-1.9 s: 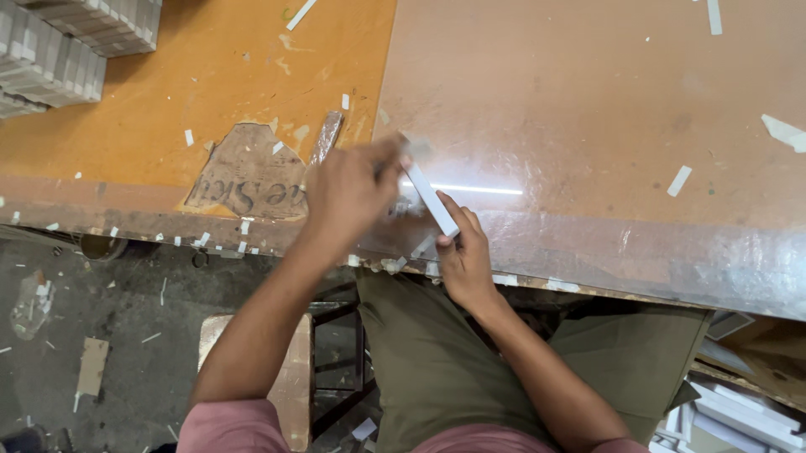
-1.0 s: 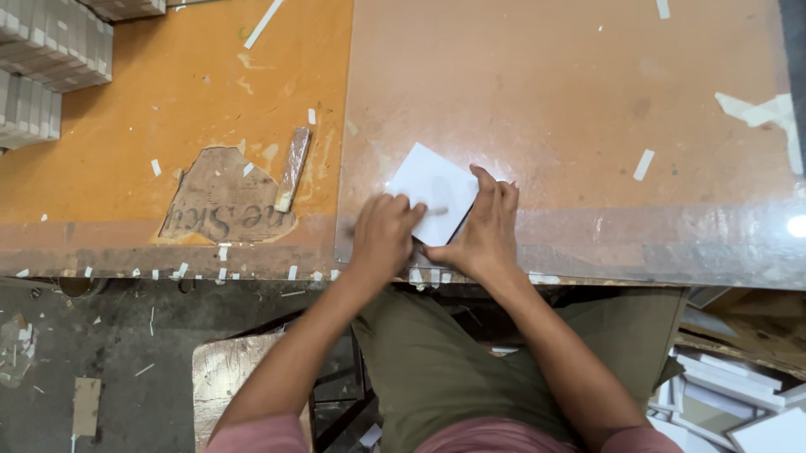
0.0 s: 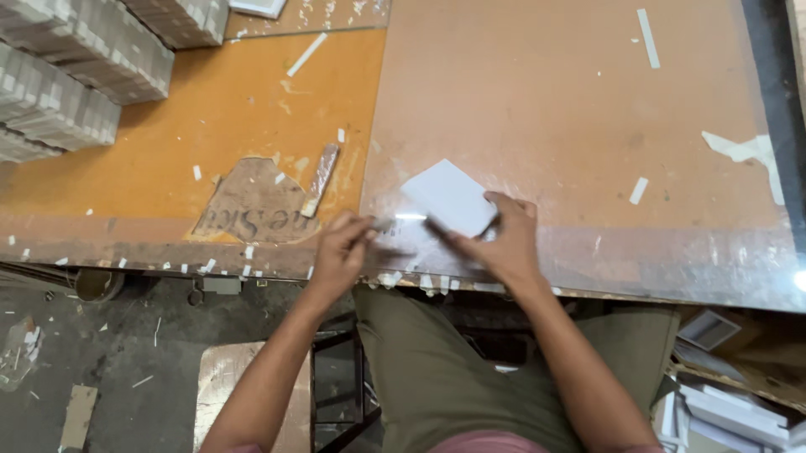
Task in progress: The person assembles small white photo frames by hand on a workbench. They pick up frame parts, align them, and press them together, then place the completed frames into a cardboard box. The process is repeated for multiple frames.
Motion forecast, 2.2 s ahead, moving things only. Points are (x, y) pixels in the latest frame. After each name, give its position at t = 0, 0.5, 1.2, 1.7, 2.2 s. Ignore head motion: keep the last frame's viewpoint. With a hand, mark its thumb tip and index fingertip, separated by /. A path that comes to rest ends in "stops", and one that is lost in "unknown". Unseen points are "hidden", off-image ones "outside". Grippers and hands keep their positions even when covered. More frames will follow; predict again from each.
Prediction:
small white square photo frame: (450, 200) (484, 157) (481, 151) (629, 220) (759, 315)
flat grey-brown stick tool: (368, 229) (399, 180) (396, 175) (388, 181) (404, 161)
left hand: (369, 230)/(384, 215) (419, 170)/(419, 159) (418, 164)/(415, 155) (408, 169)/(403, 157) (411, 166)/(410, 160)
right hand: (456, 231)/(484, 196) (490, 212)/(545, 136) (481, 208)/(525, 133) (589, 263)/(660, 226) outside

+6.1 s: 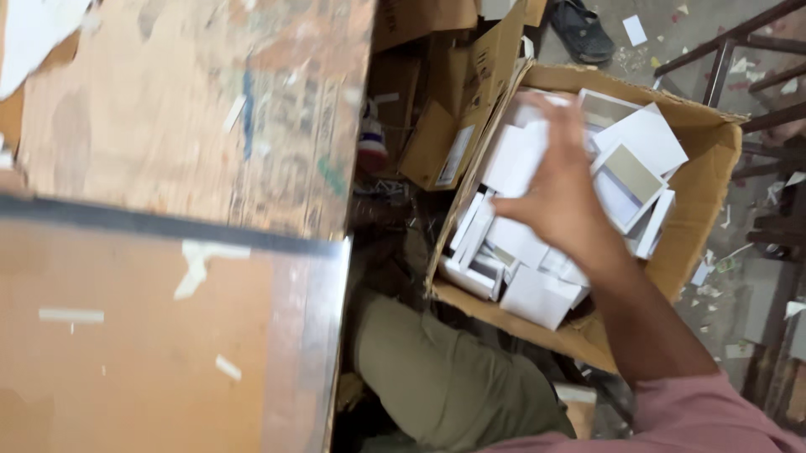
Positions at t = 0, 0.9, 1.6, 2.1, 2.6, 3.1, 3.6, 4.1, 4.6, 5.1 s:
left hand: (193, 415)/(185, 418) outside outside outside outside outside outside outside outside outside
right hand: (490, 205)/(527, 95) outside/(26, 442) outside/(40, 450) outside outside outside outside outside outside outside

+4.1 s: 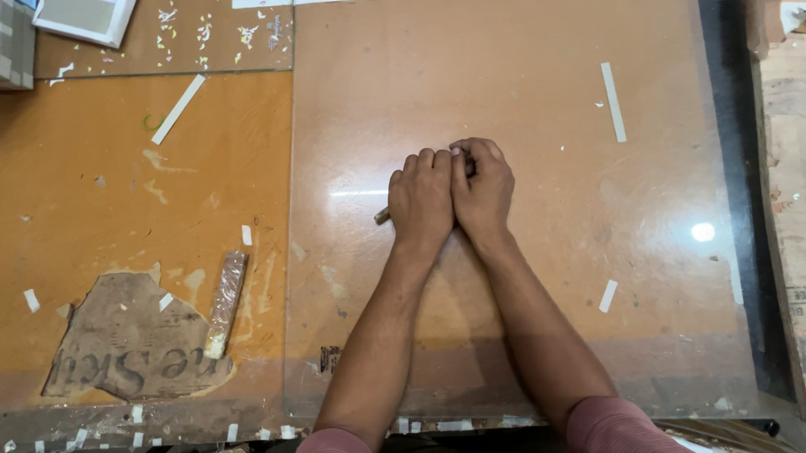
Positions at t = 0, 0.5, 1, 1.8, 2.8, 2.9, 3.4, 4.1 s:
left hand: (446, 171)/(445, 167) (449, 169)/(446, 165) (448, 171)/(446, 166) (447, 171)/(445, 165) (448, 169)/(447, 165) (449, 168)/(447, 164) (448, 167)/(446, 163) (437, 156)/(429, 159)
right hand: (458, 151)/(457, 150) (457, 150)/(457, 147) (458, 153)/(457, 151) (457, 151)/(456, 149) (457, 150)/(457, 148) (458, 149)/(456, 147) (458, 148)/(456, 146) (555, 142)/(574, 123)

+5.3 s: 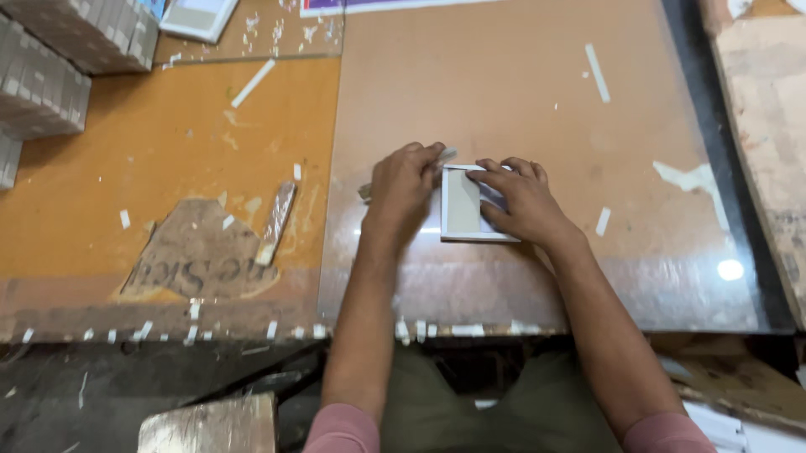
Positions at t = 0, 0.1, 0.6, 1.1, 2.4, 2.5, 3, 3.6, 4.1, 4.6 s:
flat grey-brown stick tool: (407, 174) (405, 182) (393, 265) (374, 232) (405, 310) (391, 310) (366, 262) (348, 292) (354, 259) (381, 193)
small white square photo frame: (480, 203) (478, 213) (479, 226) (457, 237) (456, 230) (455, 226) (441, 240) (420, 221) (433, 237) (443, 241)
left hand: (436, 162)/(441, 150) (431, 177)/(440, 163) (422, 260)/(433, 246) (398, 216)/(401, 198) (429, 294)/(441, 278) (413, 298)/(423, 276) (387, 241)/(390, 219) (361, 276)/(359, 256) (375, 235)/(372, 214) (414, 188)/(418, 169)
right hand: (488, 211)/(474, 178) (486, 222)/(471, 188) (486, 228)/(470, 197) (472, 253)/(480, 217) (469, 246)/(481, 212) (461, 253)/(483, 216) (449, 301)/(480, 263) (424, 277)/(455, 254) (427, 280)/(434, 234) (441, 287)/(440, 240)

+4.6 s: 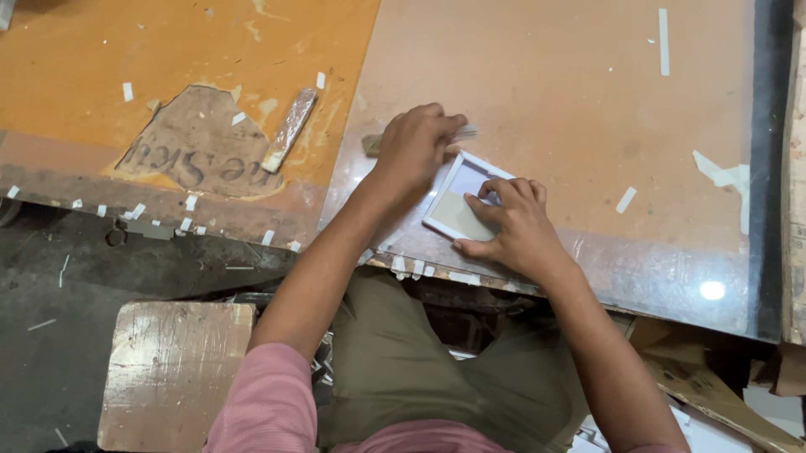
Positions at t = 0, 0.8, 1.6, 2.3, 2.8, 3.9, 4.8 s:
flat grey-brown stick tool: (419, 138) (419, 166) (421, 161) (405, 188) (406, 254) (468, 155) (515, 198)
small white square photo frame: (472, 201) (474, 203) (469, 207) (494, 196) (497, 195) (521, 200) (514, 204)
left hand: (455, 140)/(463, 120) (449, 182)/(473, 172) (447, 169)/(470, 162) (437, 180)/(448, 159) (433, 249)/(450, 231) (504, 169)/(516, 160) (553, 202)/(557, 192)
right hand: (460, 248)/(469, 200) (464, 253)/(473, 205) (458, 252)/(470, 204) (472, 260)/(485, 193) (468, 241)/(492, 198) (500, 247)/(577, 191) (498, 259)/(600, 194)

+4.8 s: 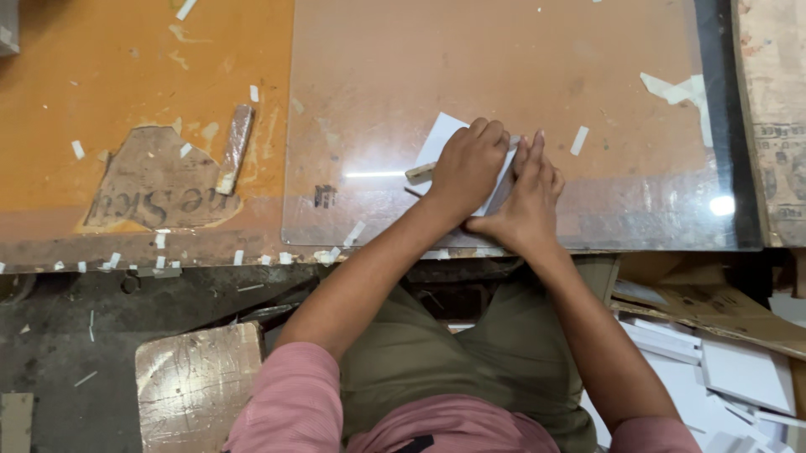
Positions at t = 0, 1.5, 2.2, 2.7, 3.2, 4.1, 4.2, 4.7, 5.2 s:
flat grey-brown stick tool: (461, 160) (483, 170) (415, 159) (384, 222) (388, 227) (351, 153) (356, 153) (376, 177) (393, 228)
small white square photo frame: (463, 166) (456, 168) (463, 177) (517, 177) (697, 412) hidden hidden hidden hidden
small white square photo frame: hidden hidden hidden hidden (473, 21) (445, 134) (448, 136) (449, 140) (444, 146)
left hand: (498, 154)/(500, 144) (495, 166)/(504, 141) (449, 144)/(457, 129) (409, 212)/(407, 192) (406, 202)/(410, 191) (368, 148)/(371, 131) (376, 138)/(381, 116) (402, 160)/(409, 142) (414, 219)/(426, 197)
right hand: (464, 224)/(542, 135) (467, 211)/(541, 135) (461, 228)/(534, 137) (508, 241)/(586, 186) (635, 385)/(704, 397) (432, 201)/(443, 180) (433, 203)/(444, 183) (432, 205)/(441, 185) (435, 218)/(443, 187)

